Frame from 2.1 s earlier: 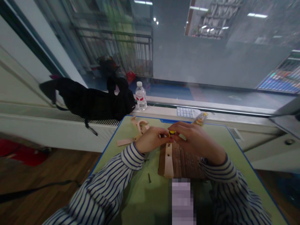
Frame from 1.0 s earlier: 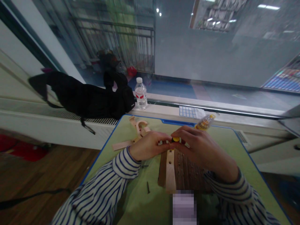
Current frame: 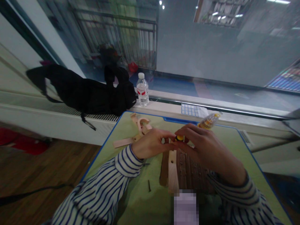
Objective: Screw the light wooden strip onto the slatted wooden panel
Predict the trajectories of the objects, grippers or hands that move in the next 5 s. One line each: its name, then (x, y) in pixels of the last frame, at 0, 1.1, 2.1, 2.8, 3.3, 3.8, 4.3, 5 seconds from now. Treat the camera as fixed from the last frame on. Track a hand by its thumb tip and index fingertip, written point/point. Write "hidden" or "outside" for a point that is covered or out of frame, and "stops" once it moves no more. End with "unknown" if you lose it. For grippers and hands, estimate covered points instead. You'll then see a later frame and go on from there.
right hand: (177, 144)/(175, 139) (180, 143)/(173, 136) (176, 146)/(178, 142) (178, 144)/(177, 140) (178, 145)/(175, 138) (177, 146)/(177, 143) (178, 145)/(172, 134) (177, 143)/(175, 138)

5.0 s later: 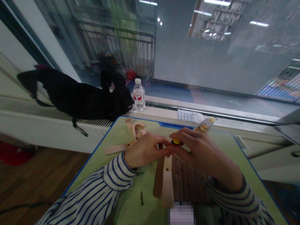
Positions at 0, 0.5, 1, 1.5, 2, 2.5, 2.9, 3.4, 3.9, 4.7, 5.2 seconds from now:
right hand: (173, 148)/(170, 143) (171, 149)/(174, 148) (173, 149)/(171, 148) (173, 149)/(174, 146) (174, 146)/(172, 145) (174, 148)/(169, 136) (173, 146)/(170, 143) (172, 148)/(168, 141) (172, 148)/(171, 144) (173, 147)/(168, 143) (171, 146)/(171, 141)

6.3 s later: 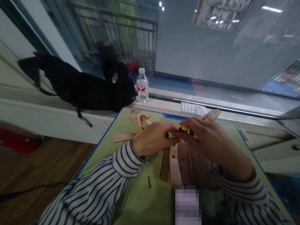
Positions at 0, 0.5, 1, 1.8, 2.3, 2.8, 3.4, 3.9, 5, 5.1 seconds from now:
left hand: (180, 140)/(181, 138) (179, 140)/(178, 140) (179, 139)/(178, 138) (178, 139)/(176, 138) (181, 139)/(176, 144) (181, 139)/(178, 138) (180, 139)/(178, 144) stops
right hand: (178, 134)/(182, 131) (181, 137)/(177, 132) (179, 138)/(176, 127) (177, 138)/(175, 131) (178, 139)/(178, 135) (179, 138)/(176, 128) (177, 138)/(181, 135) (181, 139)/(174, 125) (181, 139)/(172, 133) (179, 138)/(175, 135)

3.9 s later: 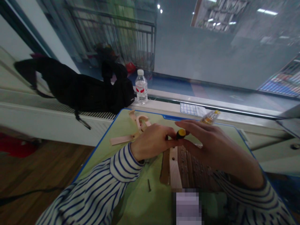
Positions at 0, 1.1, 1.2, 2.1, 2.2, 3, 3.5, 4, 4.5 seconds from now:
right hand: (181, 141)/(173, 126) (181, 141)/(172, 136) (178, 140)/(175, 137) (181, 141)/(174, 136) (178, 140)/(177, 137) (182, 140)/(174, 136) (177, 136)/(180, 138) (182, 140)/(175, 135) (178, 137)/(178, 135)

